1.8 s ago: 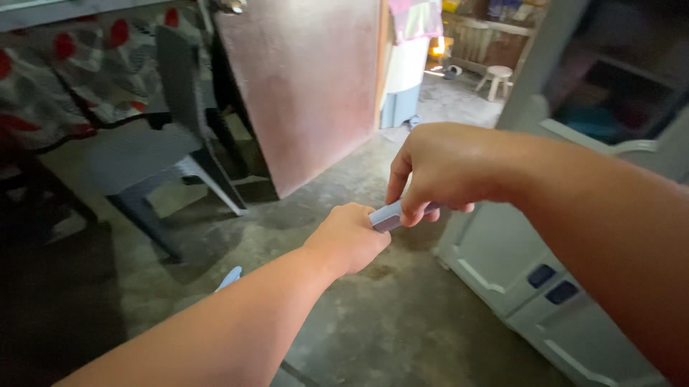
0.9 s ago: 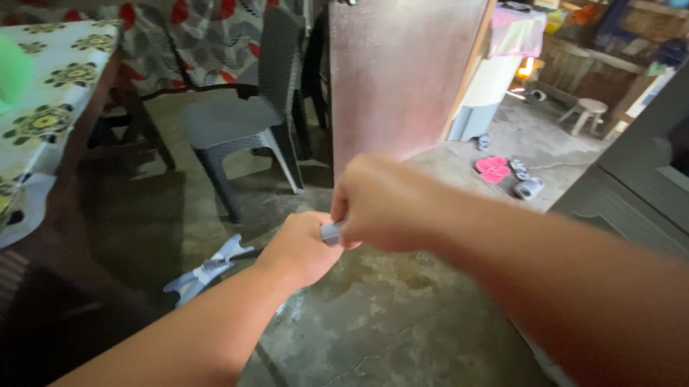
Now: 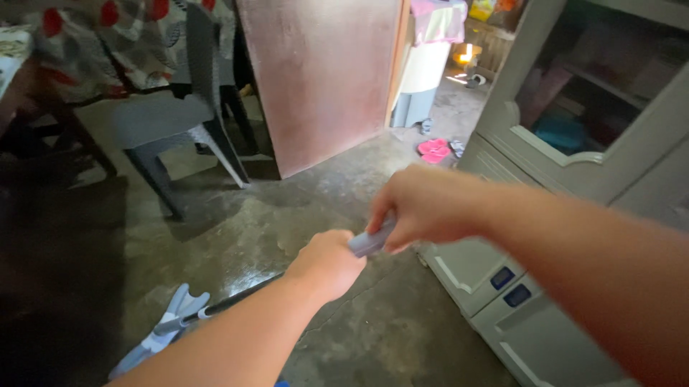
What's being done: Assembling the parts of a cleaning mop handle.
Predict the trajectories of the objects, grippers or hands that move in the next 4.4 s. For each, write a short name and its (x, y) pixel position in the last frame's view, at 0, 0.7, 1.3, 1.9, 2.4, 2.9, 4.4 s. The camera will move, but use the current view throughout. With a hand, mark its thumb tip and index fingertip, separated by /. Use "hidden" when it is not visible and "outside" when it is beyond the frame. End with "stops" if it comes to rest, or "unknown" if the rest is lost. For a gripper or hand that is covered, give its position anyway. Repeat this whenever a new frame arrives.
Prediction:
grey mop with X-shaped head: (269, 282) (288, 275) (336, 284) (390, 344) outside outside outside
left hand: (358, 255)/(355, 255) (371, 246)/(368, 245) (414, 282)/(410, 278) (484, 357)/(485, 347) outside outside outside
right hand: (391, 251)/(375, 231) (403, 241)/(387, 220) (463, 287)/(449, 262) outside/(614, 360) outside outside outside

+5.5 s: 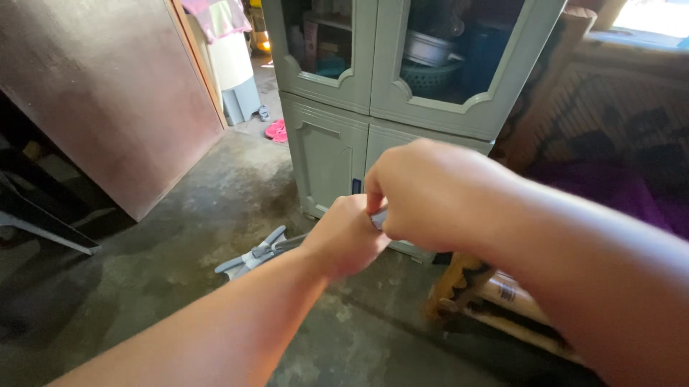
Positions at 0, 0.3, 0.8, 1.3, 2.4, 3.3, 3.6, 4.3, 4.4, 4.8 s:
grey mop with X-shaped head: (299, 240) (292, 234) (361, 199) (216, 211) (195, 119) (186, 71) (182, 52) (186, 62) (187, 64) (171, 74)
left hand: (396, 226)/(396, 220) (390, 207)/(380, 200) (384, 214)/(386, 202) (312, 210)/(321, 186) (261, 118)/(264, 117) (223, 84)/(226, 83) (221, 58)/(228, 58) (220, 86)/(226, 82) (218, 89)/(223, 85) (203, 95)/(208, 90)
right hand: (401, 227)/(373, 211) (381, 221)/(367, 200) (371, 206)/(356, 190) (276, 211)/(269, 201) (232, 96)/(228, 97) (203, 68)/(206, 70) (203, 38)/(203, 41) (191, 59)/(190, 62) (190, 64)/(189, 66) (187, 80)/(185, 85)

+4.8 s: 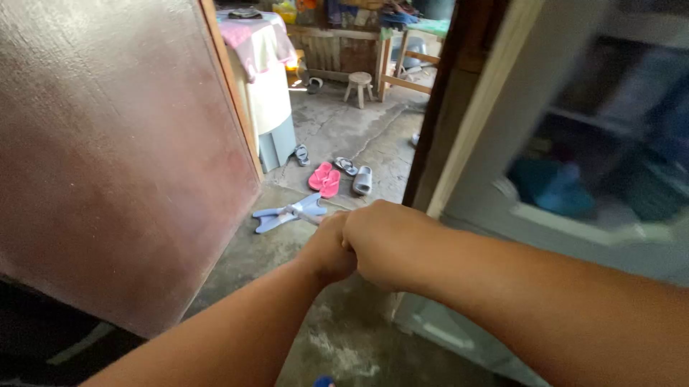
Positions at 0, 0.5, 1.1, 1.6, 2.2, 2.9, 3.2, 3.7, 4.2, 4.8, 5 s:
grey mop with X-shaped head: (317, 219) outside (309, 340) (285, 313) outside (313, 362) (395, 363) (479, 385) (429, 316) outside (470, 368)
left hand: (367, 248)/(374, 237) outside (385, 376)/(352, 301) (357, 359)/(319, 289) (490, 381)/(468, 364) (374, 355)/(360, 323) (460, 352)/(449, 325) outside (420, 385)/(423, 315) outside/(608, 360) (565, 378)/(565, 355)
right hand: (376, 259)/(361, 258) outside (417, 368)/(393, 366) (386, 345)/(375, 344) outside outside outside outside (483, 364)/(468, 357) outside outside

